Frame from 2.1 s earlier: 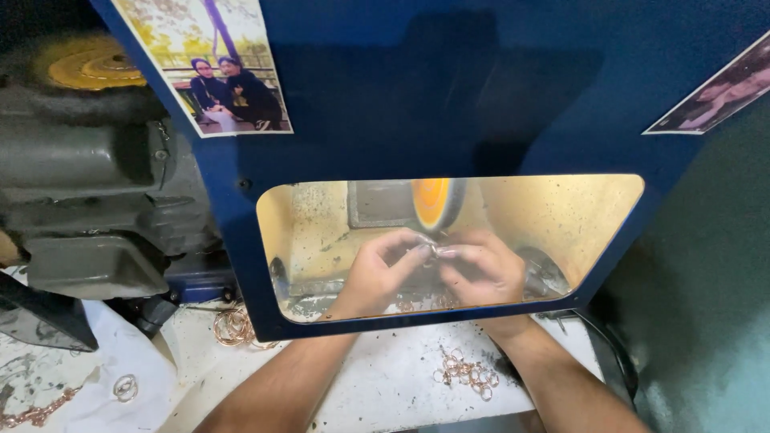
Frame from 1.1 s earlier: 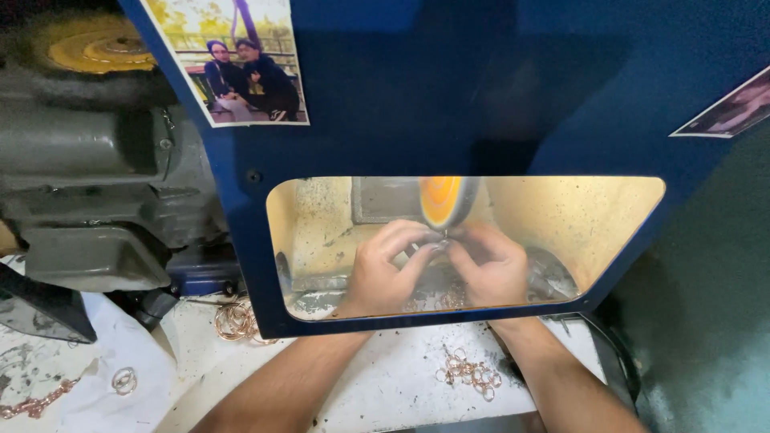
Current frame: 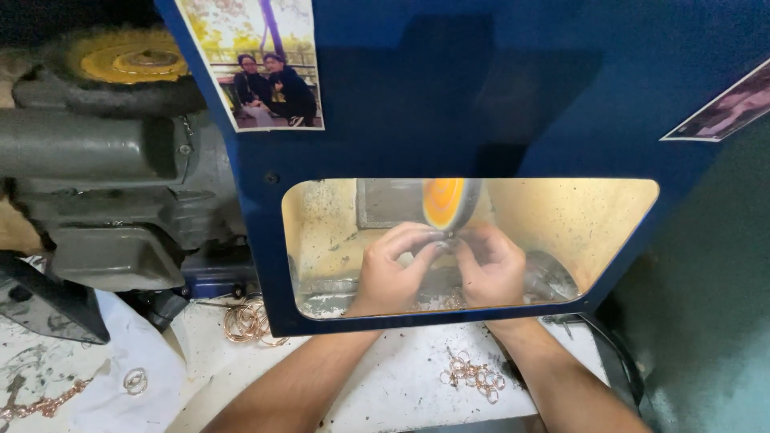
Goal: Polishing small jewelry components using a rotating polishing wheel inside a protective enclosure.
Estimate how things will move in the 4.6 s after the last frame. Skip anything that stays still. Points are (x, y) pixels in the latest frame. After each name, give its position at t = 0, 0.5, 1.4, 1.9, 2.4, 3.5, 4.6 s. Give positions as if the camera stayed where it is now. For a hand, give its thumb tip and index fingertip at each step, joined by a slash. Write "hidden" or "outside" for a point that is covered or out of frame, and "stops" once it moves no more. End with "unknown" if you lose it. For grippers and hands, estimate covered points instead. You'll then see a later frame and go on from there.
left hand: (442, 243)/(449, 238) (439, 252)/(439, 245) (434, 235)/(435, 234) (432, 249)/(429, 234) (430, 235)/(434, 229) (425, 230)/(427, 236) (427, 233)/(430, 243)
right hand: (455, 235)/(454, 233) (454, 250)/(454, 235) (436, 233)/(431, 233) (431, 247)/(440, 249) (443, 233)/(436, 239) (487, 297)/(485, 291) (453, 384)/(454, 367)

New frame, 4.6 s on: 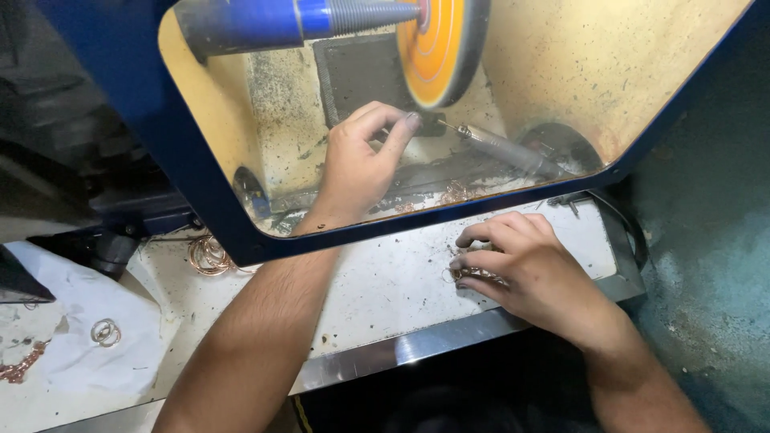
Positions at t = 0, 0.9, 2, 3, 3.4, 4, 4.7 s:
small rose-gold ring: hidden (428, 233) (434, 125) (439, 125) (437, 120) (444, 122) (437, 126)
left hand: (415, 119)/(419, 133) (421, 124)/(420, 133) (431, 133)/(435, 123) (432, 135)/(437, 123) (427, 127)/(435, 120) (441, 136)/(441, 121) (430, 133)/(432, 122)
right hand: (459, 286)/(459, 270) (438, 241)/(436, 236) (429, 139)/(442, 118) (439, 141)/(450, 121) (432, 131)/(445, 115) (440, 138)/(451, 127) (442, 133)/(450, 129)

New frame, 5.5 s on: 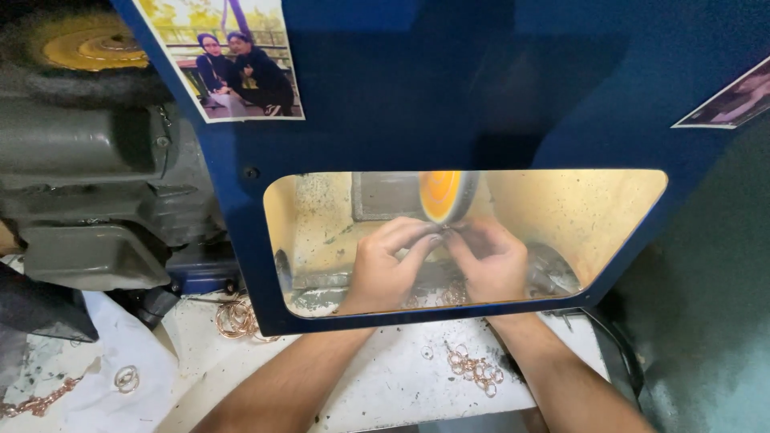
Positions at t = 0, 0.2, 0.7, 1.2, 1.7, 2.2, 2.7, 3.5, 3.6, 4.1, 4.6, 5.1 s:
small rose-gold ring: (443, 230) (441, 229) (441, 229) (449, 236) (442, 248) hidden hidden hidden hidden hidden hidden hidden
small rose-gold ring: (427, 354) (427, 354) (427, 354) (427, 354) (427, 354) (427, 354) (427, 354) (410, 339) (410, 338) (398, 337) (440, 248) (441, 234)
thin metal pin: hidden hidden hidden hidden (405, 251) (395, 235) (395, 237) (400, 244) (401, 244) (403, 243) (409, 241) hidden
left hand: (438, 235)/(445, 228) (435, 232)/(441, 226) (435, 236)/(441, 227) (442, 243)/(447, 238) (436, 250)/(438, 243) (425, 233)/(424, 232) (426, 234)/(424, 232) (433, 243)/(434, 240) (435, 243)/(436, 240) (433, 241)/(435, 239) (436, 251)/(438, 238) (436, 239)/(439, 231)
right hand: (441, 230)/(449, 225) (438, 229)/(447, 223) (443, 231)/(450, 225) (451, 236)/(456, 233) (446, 258)/(451, 245) (482, 282)/(477, 275) (486, 340)/(480, 326) (427, 347)/(425, 334) (420, 341)/(421, 332) (405, 337)/(411, 327) (438, 259)/(447, 241) (437, 240)/(446, 229)

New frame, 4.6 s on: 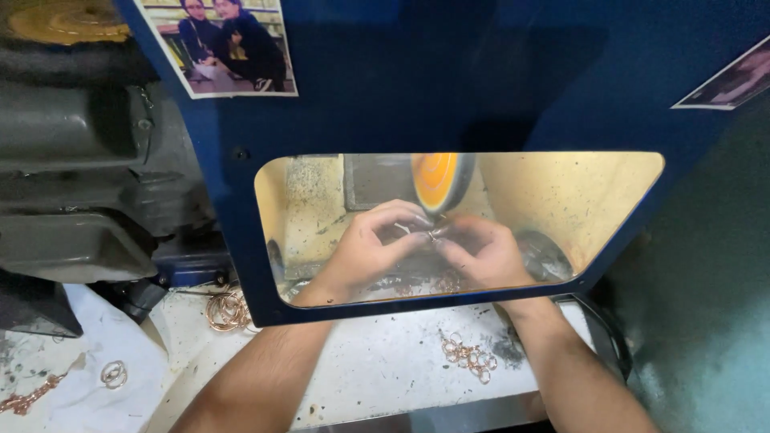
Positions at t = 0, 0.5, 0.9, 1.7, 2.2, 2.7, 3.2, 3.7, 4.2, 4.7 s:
small rose-gold ring: (434, 236) (435, 221) (436, 221) (442, 222) (438, 227) (442, 220) (442, 218) (439, 217) (443, 219) (443, 227)
left hand: (431, 238)/(432, 225) (430, 227)/(434, 218) (432, 226)/(434, 215) (436, 231)/(439, 220) (431, 229)/(437, 231) (434, 227)/(437, 219) (437, 227)/(438, 221) (431, 222)/(435, 216) (438, 227)/(441, 219) (438, 233)/(436, 228)
right hand: (432, 247)/(440, 229) (431, 228)/(440, 217) (434, 223)/(446, 217) (440, 228)/(451, 221) (435, 235)/(449, 226) (439, 222)/(445, 220) (439, 224)/(447, 219) (439, 222)/(447, 214) (446, 221)/(454, 215) (436, 234)/(453, 225)

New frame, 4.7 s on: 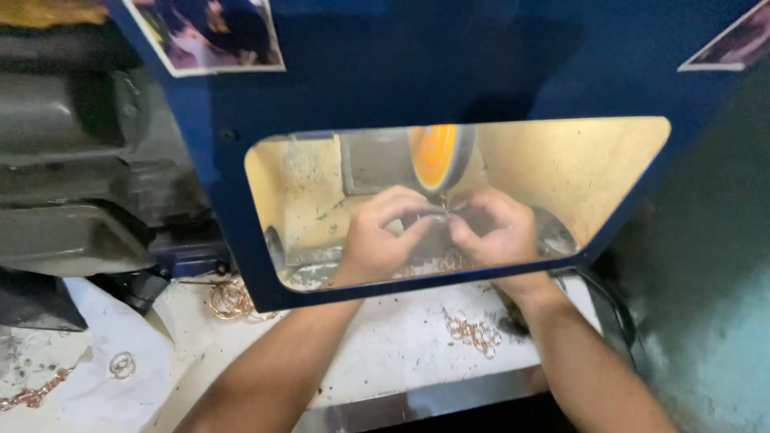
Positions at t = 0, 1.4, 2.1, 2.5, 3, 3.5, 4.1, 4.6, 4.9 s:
small rose-gold ring: hidden hidden (446, 230) (430, 205) (436, 199) (448, 204) (447, 200) (436, 207) (442, 205)
thin metal pin: hidden hidden (402, 217) (396, 204) (411, 209) (426, 214) hidden hidden hidden
left hand: (441, 216)/(439, 210) (421, 201)/(421, 211) (433, 214)/(437, 205) (426, 207)/(427, 195) (431, 204)/(435, 196) (439, 213)/(443, 201) (440, 209)/(444, 197) (434, 211)/(439, 210) (436, 211)/(438, 205)
right hand: (439, 217)/(455, 207) (485, 290)/(491, 283) (448, 234)/(446, 223) (428, 219)/(429, 202) (430, 207)/(440, 198) (444, 210)/(453, 203) (443, 205)/(453, 199) (437, 214)/(447, 207) (442, 208)/(450, 204)

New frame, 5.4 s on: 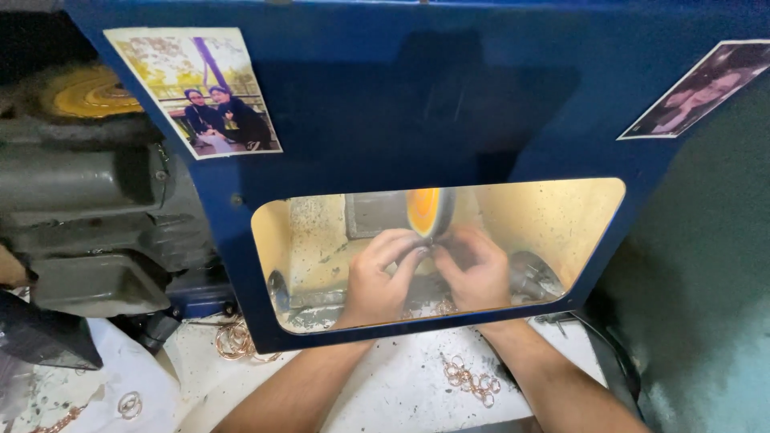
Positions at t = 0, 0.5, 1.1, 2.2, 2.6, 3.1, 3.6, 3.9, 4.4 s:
small rose-gold ring: (430, 244) (429, 242) (436, 244) (430, 259) (433, 262) (433, 260) hidden hidden hidden
left hand: (423, 247)/(429, 240) (426, 247)/(431, 243) (428, 252)/(432, 246) (435, 264)/(434, 259) (433, 265)/(432, 263) (428, 263)/(432, 261) (406, 236)/(412, 248) stops
right hand: (431, 246)/(441, 239) (433, 242)/(441, 232) (433, 245)/(445, 238) (432, 280)/(432, 266) (432, 284)/(433, 264) (430, 266)/(439, 256) (482, 302)/(476, 288) (490, 306)/(488, 304) (474, 363)/(462, 356)

